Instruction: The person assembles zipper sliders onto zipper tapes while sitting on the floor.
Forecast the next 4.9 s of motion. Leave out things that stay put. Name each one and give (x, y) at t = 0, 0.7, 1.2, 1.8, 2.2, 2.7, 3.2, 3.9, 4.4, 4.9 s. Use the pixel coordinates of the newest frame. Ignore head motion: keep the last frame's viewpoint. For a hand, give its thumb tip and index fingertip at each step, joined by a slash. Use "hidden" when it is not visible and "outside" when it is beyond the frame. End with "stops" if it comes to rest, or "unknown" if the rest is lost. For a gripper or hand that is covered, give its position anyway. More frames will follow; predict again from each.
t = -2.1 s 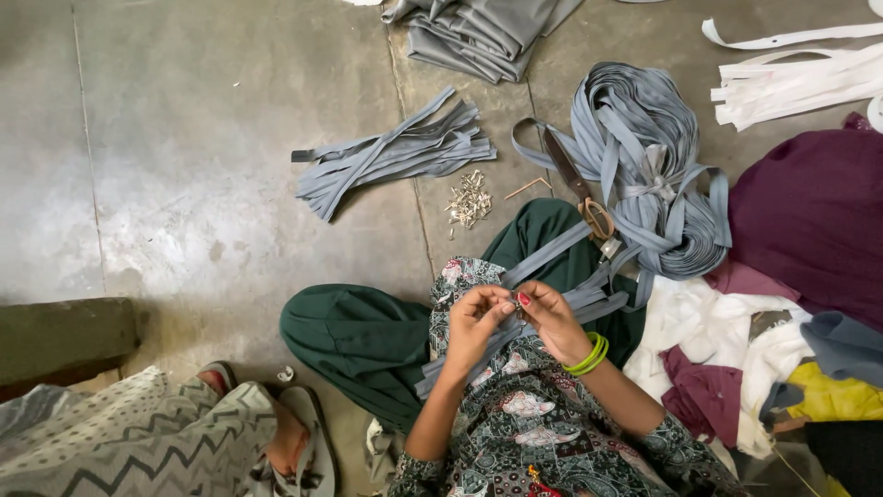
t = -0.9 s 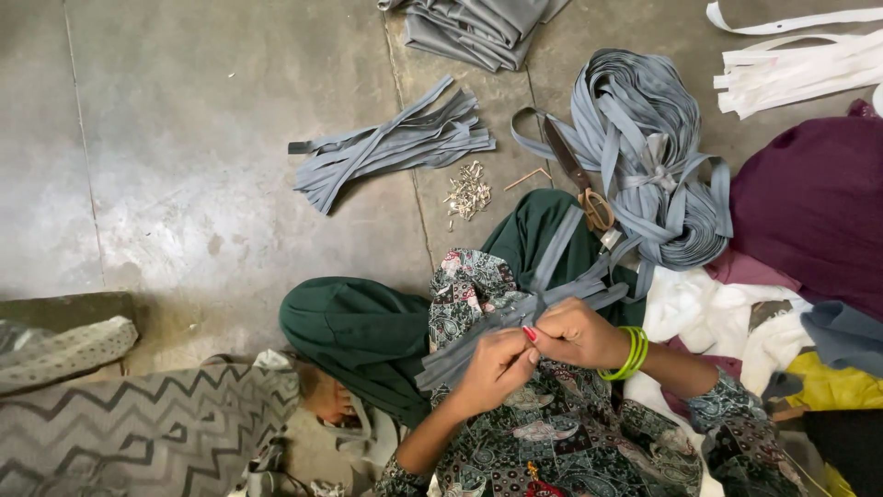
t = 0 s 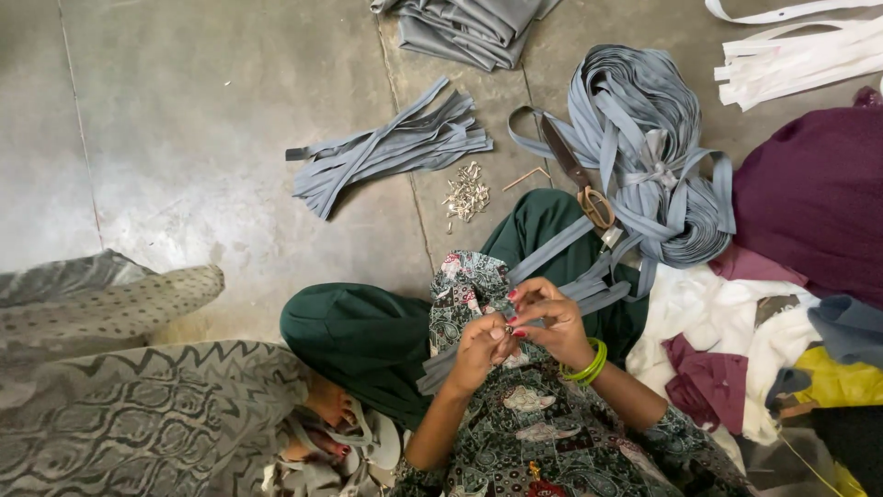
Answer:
grey zipper tape: (535, 262) (536, 269) (545, 298) (535, 304) (531, 312) hidden hidden hidden hidden hidden
grey zipper tape: hidden hidden hidden hidden hidden hidden (409, 128) (405, 232) (421, 234) (461, 274)
small metal zipper slider: (508, 327) hidden hidden (540, 307) (540, 307) hidden hidden hidden hidden hidden
left hand: (498, 329)/(498, 348) (519, 352)/(509, 362) (488, 336)/(488, 341) (457, 349)/(455, 342) (429, 236)/(422, 217) (440, 189)/(440, 172) (407, 143)/(412, 128) (399, 246)/(394, 244) (424, 248)/(420, 237) (459, 271)/(459, 261)
right hand: (515, 335)/(514, 322) (498, 384)/(504, 380) (649, 257)/(648, 261) (609, 246)/(641, 230) (539, 253)/(577, 217) (540, 259)/(576, 224) (541, 257)/(576, 223) (542, 255)/(574, 223) (513, 268)/(521, 245) (482, 258)/(476, 255)

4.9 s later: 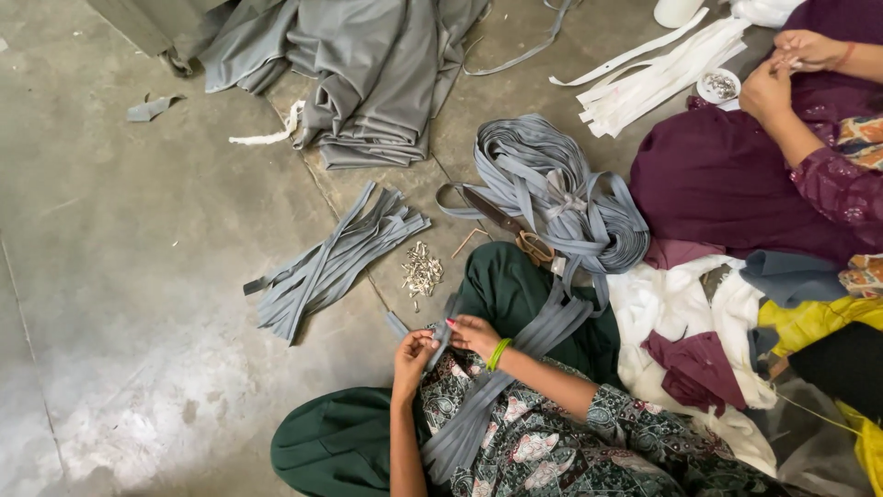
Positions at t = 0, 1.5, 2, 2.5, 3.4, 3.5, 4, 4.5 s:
left hand: (433, 342)/(430, 333) (438, 342)/(439, 340) (420, 327)/(415, 322) (448, 313)/(445, 309) (417, 247)/(415, 246) (417, 243)/(417, 240) (418, 247)/(414, 244) (415, 309)/(417, 304)
right hand: (452, 323)/(446, 323) (465, 311)/(458, 313) (461, 306)/(452, 303) (458, 315)/(454, 309) (447, 318)/(447, 322) (447, 320)/(445, 323) (441, 320)/(441, 323) (444, 318)/(447, 317)

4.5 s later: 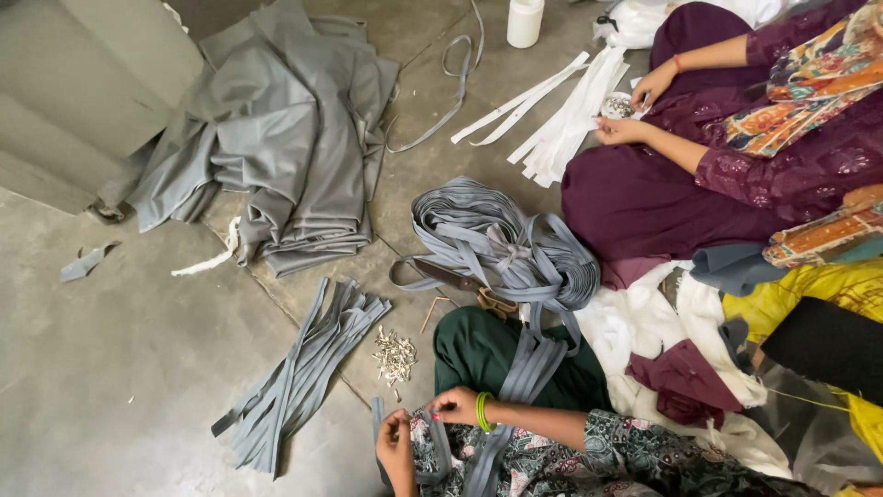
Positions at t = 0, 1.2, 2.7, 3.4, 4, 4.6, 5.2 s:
grey zipper tape: (441, 450) (446, 408) (424, 432) (402, 445) (392, 450) stops
small metal zipper slider: (408, 416) (414, 425) (418, 434) (417, 432) (427, 439) (431, 446) (436, 446)
left hand: (403, 416)/(404, 410) (418, 432)/(415, 425) (425, 449)/(415, 434) (425, 443)/(406, 428) (430, 447)/(425, 449) (437, 455)/(429, 457) (439, 453)/(434, 456)
right hand: (435, 418)/(437, 416) (458, 381)/(452, 378) (438, 423)/(431, 420) (436, 420)/(429, 418) (443, 419)/(435, 421) (446, 426)/(440, 429) (445, 431)/(443, 433)

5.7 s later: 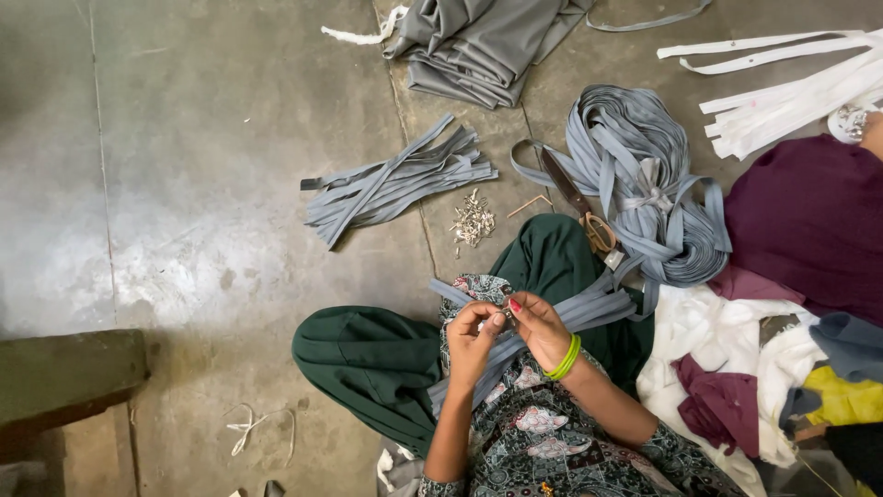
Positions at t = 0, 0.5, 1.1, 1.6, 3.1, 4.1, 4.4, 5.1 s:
grey zipper tape: (454, 295) (446, 299) (454, 295) (456, 298) (486, 332) (543, 337) stops
small metal zipper slider: (504, 315) (500, 306) (505, 308) (504, 307) hidden (545, 325) stops
left hand: (500, 317)/(499, 314) (493, 314)/(491, 312) (499, 313)/(493, 313) (497, 314)/(498, 314) (509, 374)/(504, 385) (481, 401)/(479, 397) (479, 406)/(473, 401) (431, 246)/(416, 220)
right hand: (519, 306)/(511, 303) (512, 301)/(507, 298) (516, 298)/(509, 296) (515, 300)/(510, 299) (513, 358)/(534, 365) (625, 284)/(640, 297) (622, 274)/(633, 288) (577, 280)/(592, 296)

